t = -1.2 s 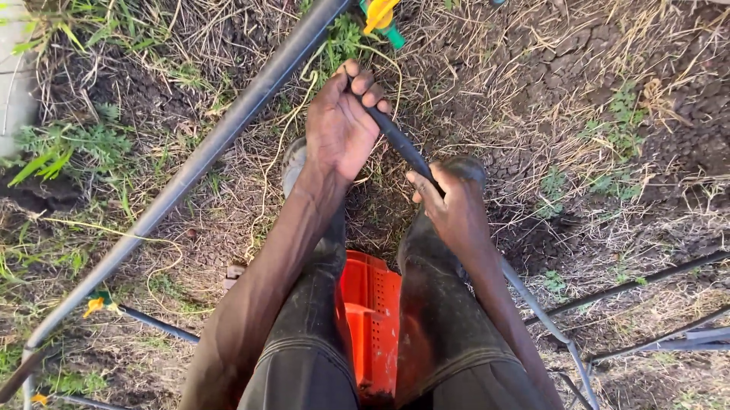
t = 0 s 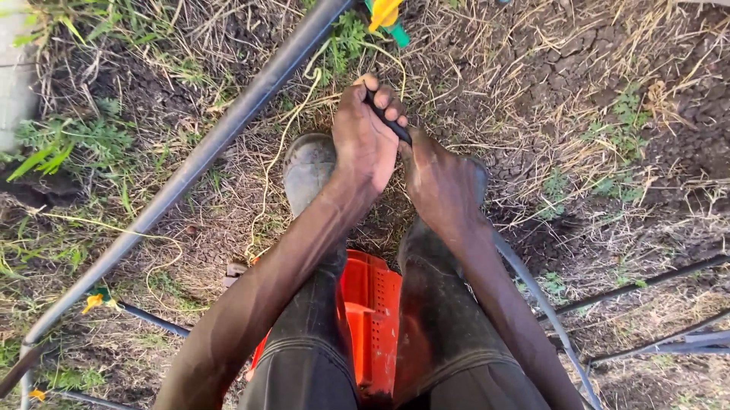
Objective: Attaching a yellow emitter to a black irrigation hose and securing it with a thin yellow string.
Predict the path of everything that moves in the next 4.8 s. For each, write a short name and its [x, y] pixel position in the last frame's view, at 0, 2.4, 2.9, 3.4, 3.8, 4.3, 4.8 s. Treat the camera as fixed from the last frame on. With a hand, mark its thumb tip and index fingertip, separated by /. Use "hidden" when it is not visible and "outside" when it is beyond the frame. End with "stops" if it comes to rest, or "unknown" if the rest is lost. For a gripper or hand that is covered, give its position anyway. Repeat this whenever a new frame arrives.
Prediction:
thin black irrigation hose: [502, 247] [426, 90] [484, 202] [475, 209] [430, 102] [507, 202] [425, 78]
yellow and green emitter valve: [386, 15] hidden [389, 32] [387, 32] [386, 31] [379, 31] [373, 32]
right hand: [408, 147]/[417, 145] [429, 116]/[426, 100] [438, 119]/[438, 140] [439, 116]/[434, 142] [419, 116]/[421, 106] [421, 97]/[435, 92] [417, 96]/[420, 83]

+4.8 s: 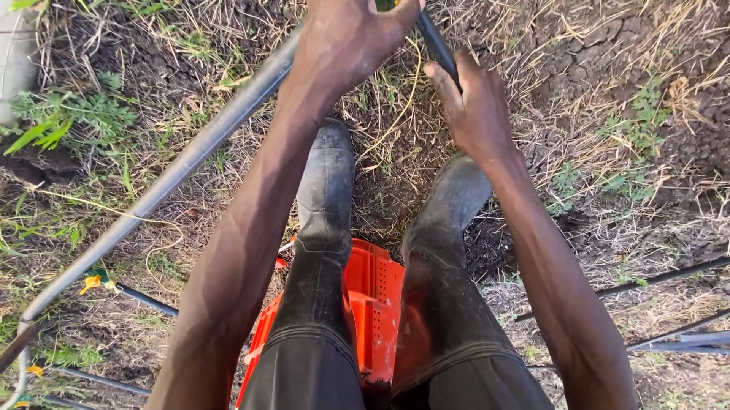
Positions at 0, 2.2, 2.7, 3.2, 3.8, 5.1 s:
thin black irrigation hose: [445, 59] [485, 145] [427, 12] [526, 202] [554, 230] [554, 230]
thin yellow string: [399, 118] [399, 118] [399, 118] [401, 121] [403, 124] [401, 209]
yellow and green emitter valve: [399, 2] outside outside outside [427, 9] [427, 9]
right hand: [435, 79]/[439, 65] [426, 15]/[405, 16] [415, 20]/[414, 11] [440, 42]/[445, 44] [409, 180]/[411, 166] [691, 213]/[658, 197]

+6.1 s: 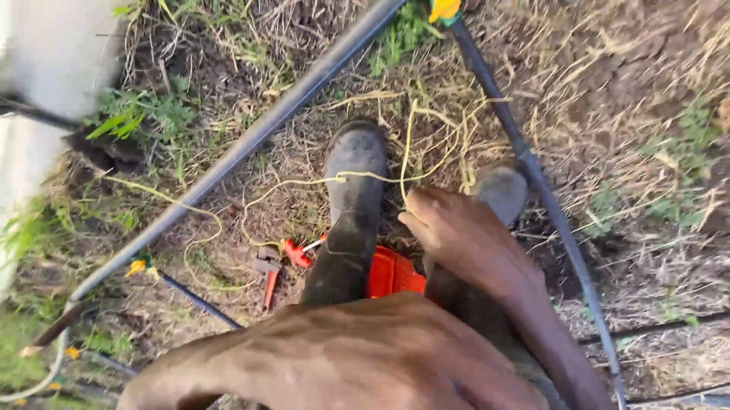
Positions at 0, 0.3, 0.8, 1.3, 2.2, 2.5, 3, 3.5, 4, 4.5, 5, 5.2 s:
thin yellow string: [401, 182] [415, 214] [395, 205] [398, 173] [451, 49] [420, 37] [417, 38] [417, 37] [402, 43] [408, 78] [419, 87] [415, 63]
left hand: [482, 351]/[486, 360] [412, 223]/[418, 199] [310, 213]/[308, 215] [336, 196]/[356, 145] [437, 57]/[439, 65] [424, 39]/[431, 26] [436, 33]/[439, 33] [434, 40]/[439, 50] [418, 36]/[421, 51] [408, 91]/[417, 102] [432, 93]/[432, 104] [423, 71]/[442, 74]
right hand: [400, 222]/[417, 222] [419, 227]/[422, 227] [515, 209]/[501, 211] [476, 178]/[462, 167] [495, 34]/[490, 36] [465, 7]/[463, 15] [453, 32]/[453, 32] [431, 74]/[431, 68] [417, 91]/[410, 89] [419, 133]/[409, 134] [479, 83]/[473, 79] [462, 84]/[454, 92]

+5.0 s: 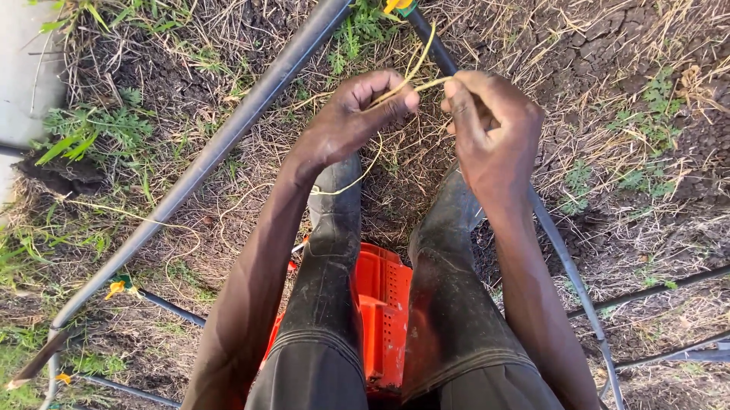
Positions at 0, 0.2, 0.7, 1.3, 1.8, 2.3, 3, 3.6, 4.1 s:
thin yellow string: [399, 89] [395, 64] [403, 73] [406, 79] [413, 91] [409, 75] [409, 79] [411, 78] [409, 72]
left hand: [411, 99]/[412, 109] [402, 76]/[421, 79] [415, 76]/[427, 90] [422, 89]/[424, 91] [426, 103]/[429, 87] [427, 88]/[428, 82] [412, 94]/[416, 93] [431, 101]/[425, 99] [425, 97]/[427, 104]
right hand: [459, 87]/[453, 83] [442, 87]/[434, 95] [435, 88]/[433, 72] [436, 83]/[440, 85] [438, 97]/[431, 112] [433, 90]/[419, 93] [432, 93]/[429, 99] [441, 96]/[448, 105] [442, 97]/[462, 113]

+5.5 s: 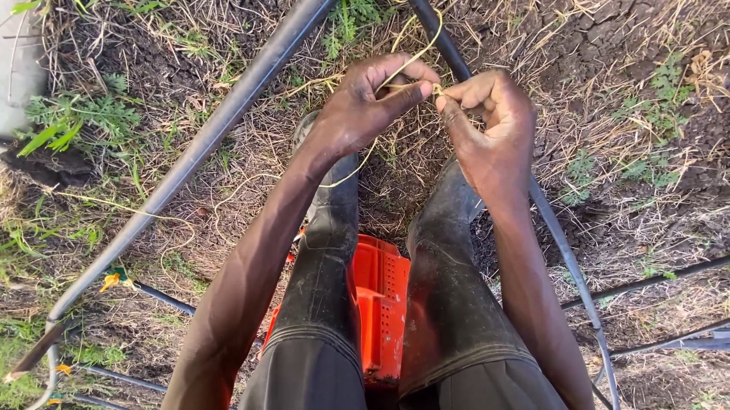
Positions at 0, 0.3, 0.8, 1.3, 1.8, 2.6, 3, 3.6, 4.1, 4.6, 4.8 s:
thin yellow string: [408, 64] [405, 66] [406, 67] [405, 68] [405, 76] [404, 76] [410, 93] [404, 102] [387, 103] [394, 104] [390, 95]
left hand: [430, 88]/[432, 91] [415, 96]/[420, 97] [421, 94]/[417, 100] [418, 85]/[399, 99] [417, 93]/[396, 108] [407, 80]/[394, 102] [400, 92]/[404, 107] [367, 85]/[402, 106] [390, 94]/[393, 71] [389, 112]/[388, 103] [383, 112]/[386, 108]
right hand: [445, 100]/[464, 109] [443, 101]/[454, 122] [436, 98]/[456, 129] [436, 109]/[459, 125] [423, 125]/[435, 108] [401, 137]/[408, 154] [398, 153]/[399, 168] [398, 149]/[395, 147] [374, 174]/[379, 182] [415, 89]/[406, 93] [397, 70]/[398, 77]

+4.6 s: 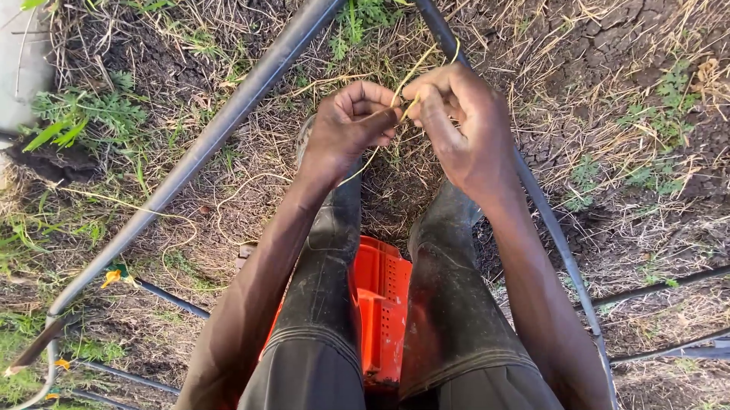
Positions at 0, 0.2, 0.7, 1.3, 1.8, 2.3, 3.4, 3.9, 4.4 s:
thin yellow string: [401, 107] [398, 98] [398, 72] [405, 95] [420, 110] [419, 114] [421, 129] [423, 126] [435, 107]
left hand: [396, 115]/[396, 107] [391, 115]/[394, 111] [389, 90]/[400, 80] [394, 98]/[400, 85] [410, 126]/[422, 91] [417, 124]/[419, 92] [432, 95]/[431, 102] [433, 97]/[437, 96] [436, 93]/[442, 96]
right hand: [424, 93]/[414, 96] [406, 73]/[406, 80] [400, 39]/[400, 46] [402, 113]/[411, 116] [419, 121]/[431, 135] [418, 129]/[435, 140] [414, 164]/[448, 175] [416, 148]/[421, 144] [429, 122]/[418, 129]

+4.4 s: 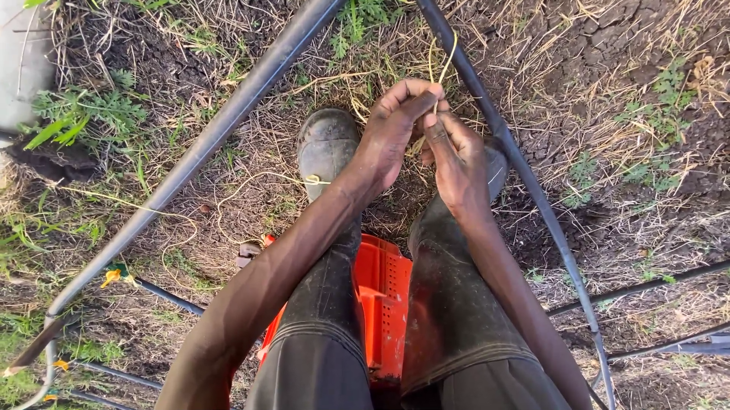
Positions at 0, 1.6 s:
thin yellow string: [436, 105] [423, 96]
left hand: [436, 91]/[443, 93] [413, 15]/[416, 21]
right hand: [430, 119]/[419, 126] [435, 91]/[454, 80]

